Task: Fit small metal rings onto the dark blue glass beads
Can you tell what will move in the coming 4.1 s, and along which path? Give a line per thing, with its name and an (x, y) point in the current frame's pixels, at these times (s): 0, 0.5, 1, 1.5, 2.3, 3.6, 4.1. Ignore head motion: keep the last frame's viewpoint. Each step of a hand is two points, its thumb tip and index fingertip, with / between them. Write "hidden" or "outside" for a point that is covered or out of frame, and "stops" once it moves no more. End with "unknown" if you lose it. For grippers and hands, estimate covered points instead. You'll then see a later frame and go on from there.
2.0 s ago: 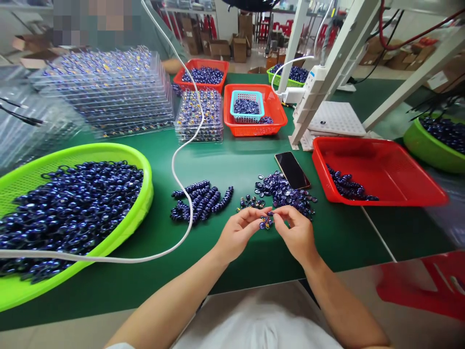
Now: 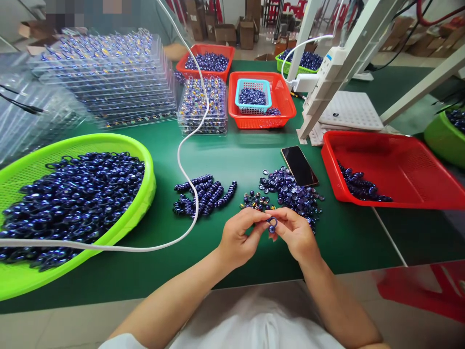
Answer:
dark blue bead with metal fitting: (272, 226) (269, 217) (269, 223) (269, 227) (113, 207) hidden hidden
left hand: (269, 224)/(276, 221) (270, 222)/(270, 216) (270, 221)/(269, 217) (276, 235)/(277, 224) (121, 209)/(108, 200) (269, 226)/(268, 220) (269, 225)/(268, 213)
right hand: (272, 222)/(266, 215) (274, 220)/(269, 214) (271, 224)/(266, 218) (269, 232)/(264, 231) (288, 211)/(282, 205) (278, 228)/(276, 226) (271, 231)/(266, 220)

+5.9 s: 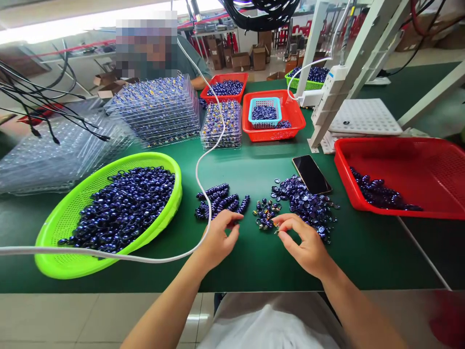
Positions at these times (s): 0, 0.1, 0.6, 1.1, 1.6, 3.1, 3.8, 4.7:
small shiny blue ring: (237, 222) (252, 226) (275, 217) (279, 226) hidden hidden hidden hidden
left hand: (238, 225)/(244, 220) (254, 230)/(255, 221) (278, 221)/(276, 212) (279, 233)/(284, 223) (278, 232)/(287, 226) (276, 226)/(282, 221) (277, 223)/(278, 224) (277, 223)/(278, 221)
right hand: (282, 233)/(281, 237) (280, 238)/(278, 240) (282, 237)/(278, 237) (286, 229)/(287, 233) (282, 230)/(285, 232) (285, 228)/(281, 229) (284, 238)/(269, 236) (284, 240)/(272, 230)

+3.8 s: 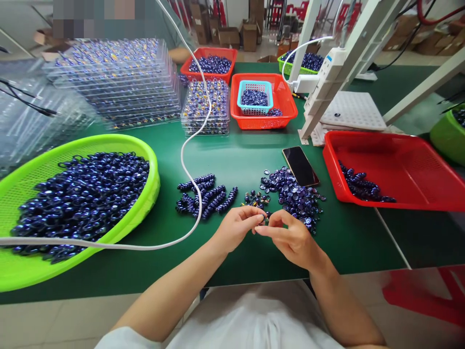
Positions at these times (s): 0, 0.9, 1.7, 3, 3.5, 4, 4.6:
dark blue bead with metal fitting: (264, 222) (266, 224) (271, 223) (272, 224) (274, 226) (271, 221) (270, 220)
left hand: (266, 217)/(268, 217) (266, 217)/(267, 215) (269, 218)/(269, 213) (271, 223)/(271, 218) (271, 226)/(272, 222) (269, 221)/(269, 219) (268, 217)/(265, 215)
right hand: (273, 231)/(258, 231) (273, 233)/(262, 224) (278, 227)/(275, 221) (279, 223)/(275, 219) (278, 223)/(274, 225) (301, 217)/(298, 215) (296, 219)/(291, 216)

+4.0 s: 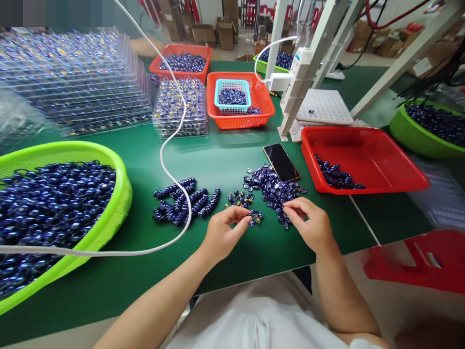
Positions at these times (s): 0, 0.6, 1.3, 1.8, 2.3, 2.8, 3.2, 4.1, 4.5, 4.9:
right hand: (283, 211)/(280, 210) (280, 214)/(276, 212) (263, 213)/(263, 209) (255, 218)/(256, 214) (259, 217)/(258, 214) (259, 220)/(258, 218) (258, 221)/(258, 218) (260, 220)/(258, 219) (259, 221)/(257, 214) (258, 221)/(255, 217)

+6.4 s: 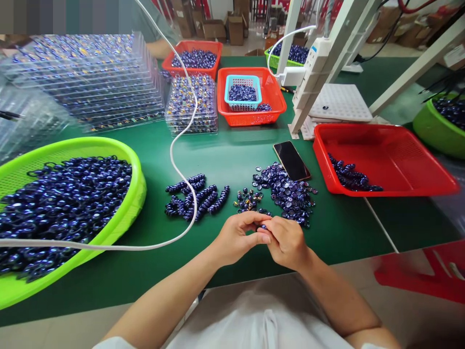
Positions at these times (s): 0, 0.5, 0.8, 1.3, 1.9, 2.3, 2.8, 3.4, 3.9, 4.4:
dark blue bead with metal fitting: (263, 228) (260, 228) (142, 211) hidden hidden hidden hidden hidden hidden hidden
dark blue bead with metal fitting: hidden hidden hidden (262, 218) (266, 229) (261, 223) (261, 224) (256, 229) (257, 230) (258, 232)
left hand: (272, 239)/(272, 221) (268, 243)/(265, 217) (146, 216)/(136, 201) (215, 224)/(216, 204) (266, 231)/(268, 228) (262, 226)/(265, 223) (263, 227)/(265, 230) (255, 232)/(262, 231) (215, 214)/(213, 202) (212, 214)/(215, 207)
right hand: (265, 231)/(260, 231) (260, 234)/(251, 226) (278, 219)/(272, 208) (269, 220)/(265, 222) (267, 233)/(261, 223) (269, 226)/(263, 220) (267, 228)/(263, 227) (263, 233)/(258, 232) (264, 234)/(261, 236) (265, 234)/(262, 238)

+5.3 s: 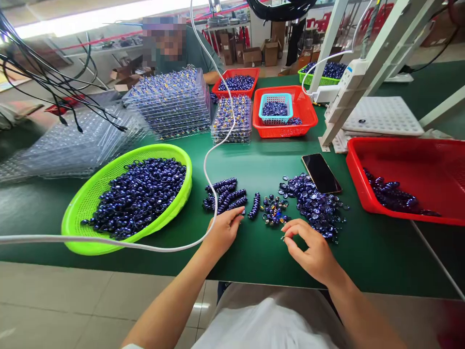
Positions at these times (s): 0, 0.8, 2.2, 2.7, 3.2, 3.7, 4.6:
dark blue bead with metal fitting: (283, 236) (289, 225) (291, 229) (294, 230) (289, 227) (286, 228) (294, 229)
small shiny blue ring: (243, 213) (287, 213) (291, 228) hidden hidden hidden hidden
left hand: (242, 218)/(247, 210) (289, 218)/(288, 210) (291, 231)/(298, 225) (292, 229)/(299, 221) (291, 220)/(290, 218) (291, 224)/(290, 221) (295, 229)/(295, 222)
right hand: (290, 238)/(288, 241) (293, 235)/(289, 236) (294, 228)/(294, 231) (294, 225)/(298, 230) (294, 230)/(293, 226) (293, 232)/(291, 229) (296, 224)/(298, 226)

